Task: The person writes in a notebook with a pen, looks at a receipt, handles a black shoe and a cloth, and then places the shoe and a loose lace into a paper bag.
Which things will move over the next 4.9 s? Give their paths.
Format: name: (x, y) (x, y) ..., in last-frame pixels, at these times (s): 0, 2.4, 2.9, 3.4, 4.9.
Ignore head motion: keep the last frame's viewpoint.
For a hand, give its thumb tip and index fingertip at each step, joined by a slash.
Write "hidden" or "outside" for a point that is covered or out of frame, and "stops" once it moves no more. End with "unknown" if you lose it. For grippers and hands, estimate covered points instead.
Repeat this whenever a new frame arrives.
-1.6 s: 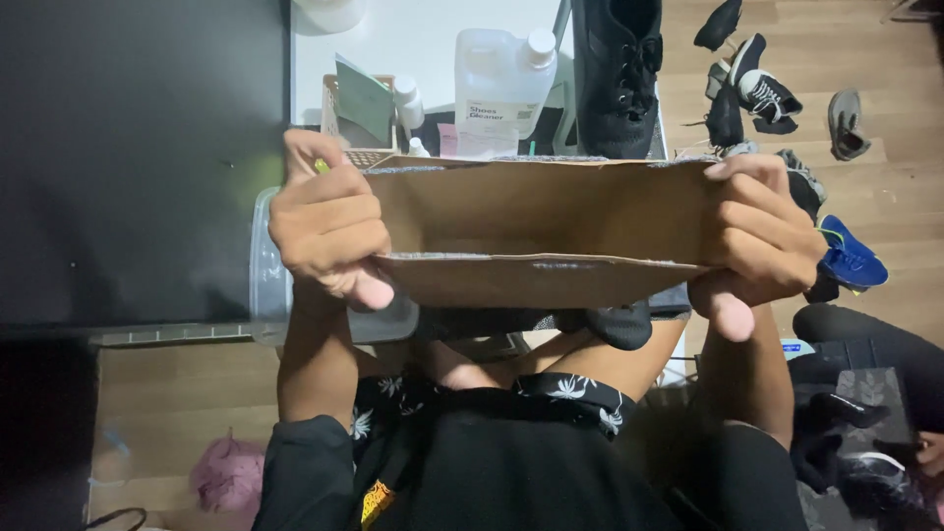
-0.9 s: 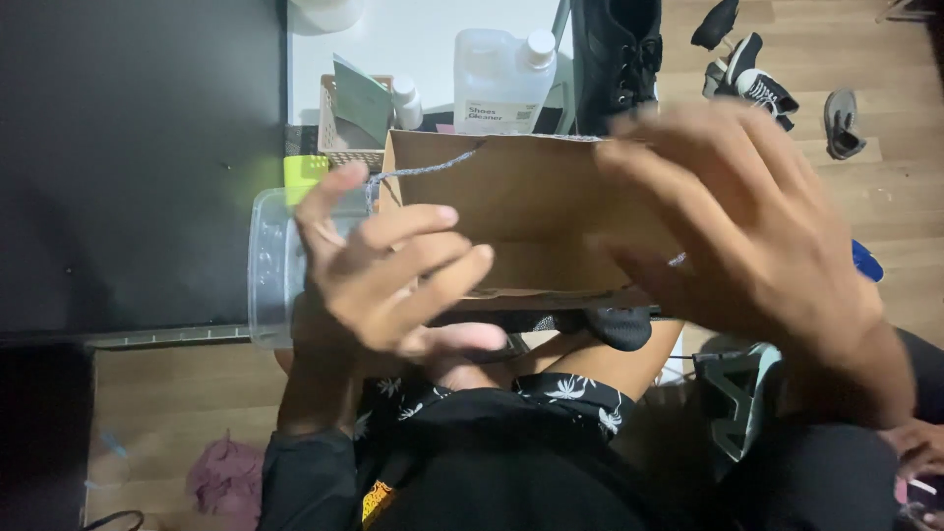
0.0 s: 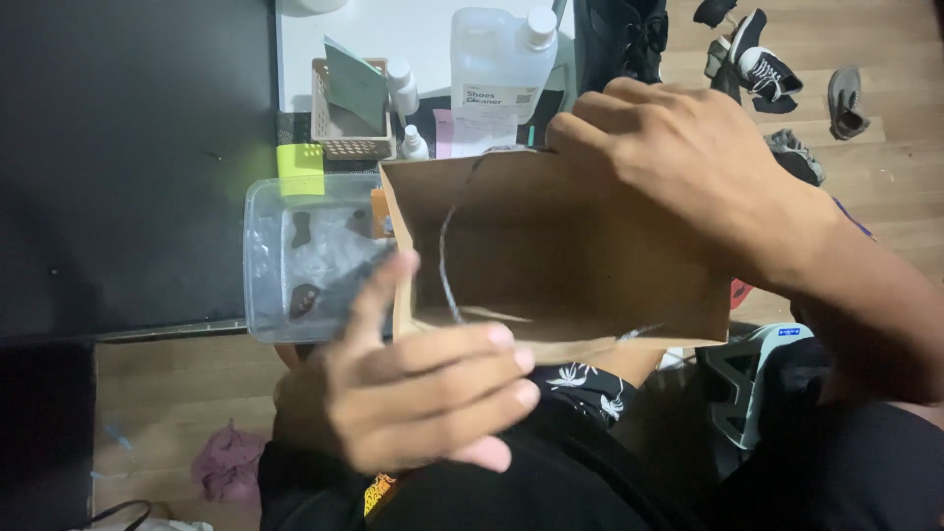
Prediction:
brown paper bag: (558, 254) (562, 245) (554, 238) (502, 254) (571, 287)
left hand: (522, 454)/(534, 391) (446, 355)/(428, 331) (453, 349)/(441, 321) (459, 357)/(457, 315) (471, 406)/(462, 355)

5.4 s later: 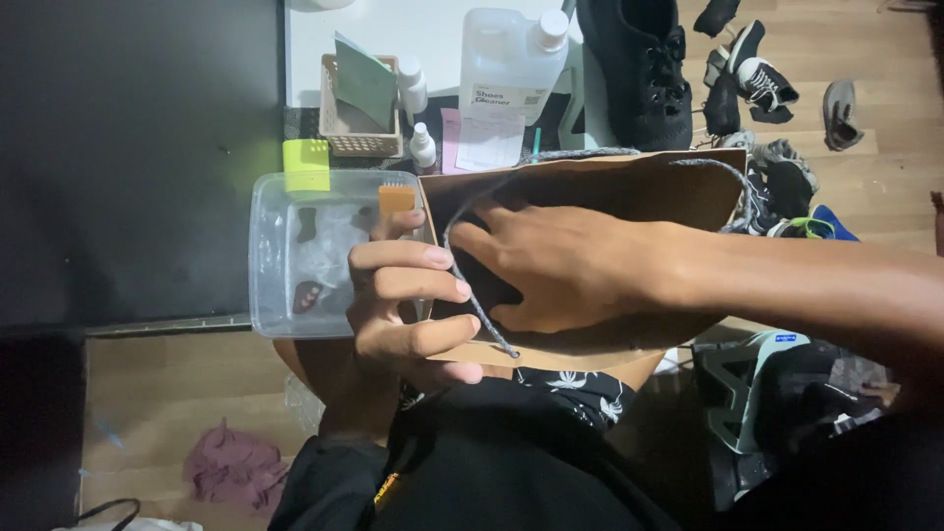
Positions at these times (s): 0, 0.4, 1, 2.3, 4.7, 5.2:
brown paper bag: (578, 258) (573, 252) (574, 256) (570, 238) (536, 248) (538, 248)
black shoe: (494, 280) (491, 278) (493, 278) (510, 264) (507, 273) (507, 273)
black shoe: (637, 71) (637, 71) (637, 71) (637, 71) hidden (706, 218)
left hand: (489, 378)/(480, 334) (489, 372)/(482, 320) (489, 360)/(472, 314) (476, 341)/(454, 303) (499, 349)/(472, 293) (498, 349)/(462, 291)
right hand: (506, 312)/(472, 251) (494, 306)/(471, 252) (507, 314)/(481, 231) (543, 294)/(495, 211) unknown

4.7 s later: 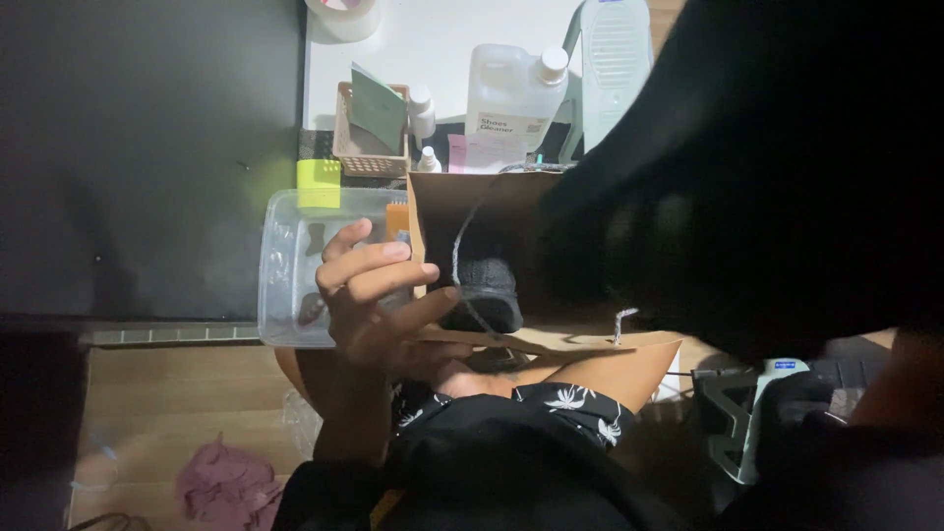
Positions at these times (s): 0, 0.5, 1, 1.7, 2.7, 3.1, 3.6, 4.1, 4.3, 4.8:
brown paper bag: (524, 263) (525, 262) (531, 266) (545, 258) (568, 264) (568, 263) (569, 249) (563, 238) stops
black shoe: (484, 288) (484, 288) (484, 288) (484, 288) (484, 288) (484, 288) (487, 296) (490, 292) (488, 285) (512, 287)
black shoe: hidden (668, 237) (611, 253) (596, 255) (574, 227) (569, 226) (568, 202) (568, 202) (568, 202) (570, 225)
left hand: (487, 360)/(461, 305) (486, 359)/(452, 303) (476, 348)/(452, 300) (478, 339)/(450, 297) (479, 352)/(450, 309) (483, 358)/(454, 312) (479, 361)/(456, 309) (476, 352)/(451, 304) (475, 350)/(447, 300) (475, 360)/(451, 305)

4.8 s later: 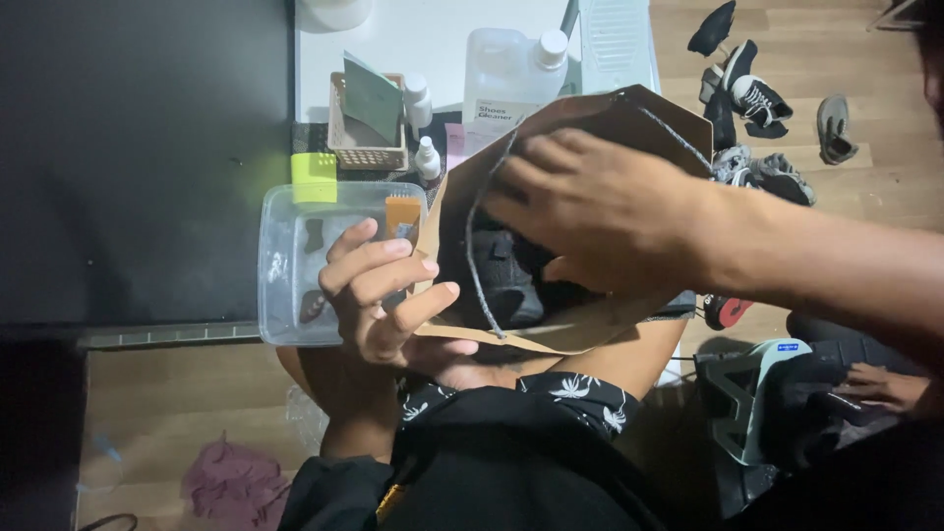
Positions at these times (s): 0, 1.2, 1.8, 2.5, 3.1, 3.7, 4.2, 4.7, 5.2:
brown paper bag: (563, 229) (563, 250) (571, 253) (572, 244) (583, 242) (583, 246) (573, 250) (558, 234) (540, 236)
black shoe: (575, 207) (593, 254) (619, 250) stops
left hand: (480, 347)/(455, 293) (483, 352)/(451, 282) (431, 338)/(420, 249) (562, 312)/(488, 288) (513, 222)/(537, 230) (531, 174)/(570, 115) (534, 186)/(600, 100) (428, 224)/(412, 162) (469, 293)/(453, 199)
right hand: (554, 281)/(494, 194) (583, 275)/(541, 205) (757, 201)/(707, 207) (762, 222)/(770, 216) (786, 176)/(788, 168) (605, 232)/(600, 152) (604, 274)/(588, 135) (673, 295)/(668, 116) (656, 275)/(660, 106)

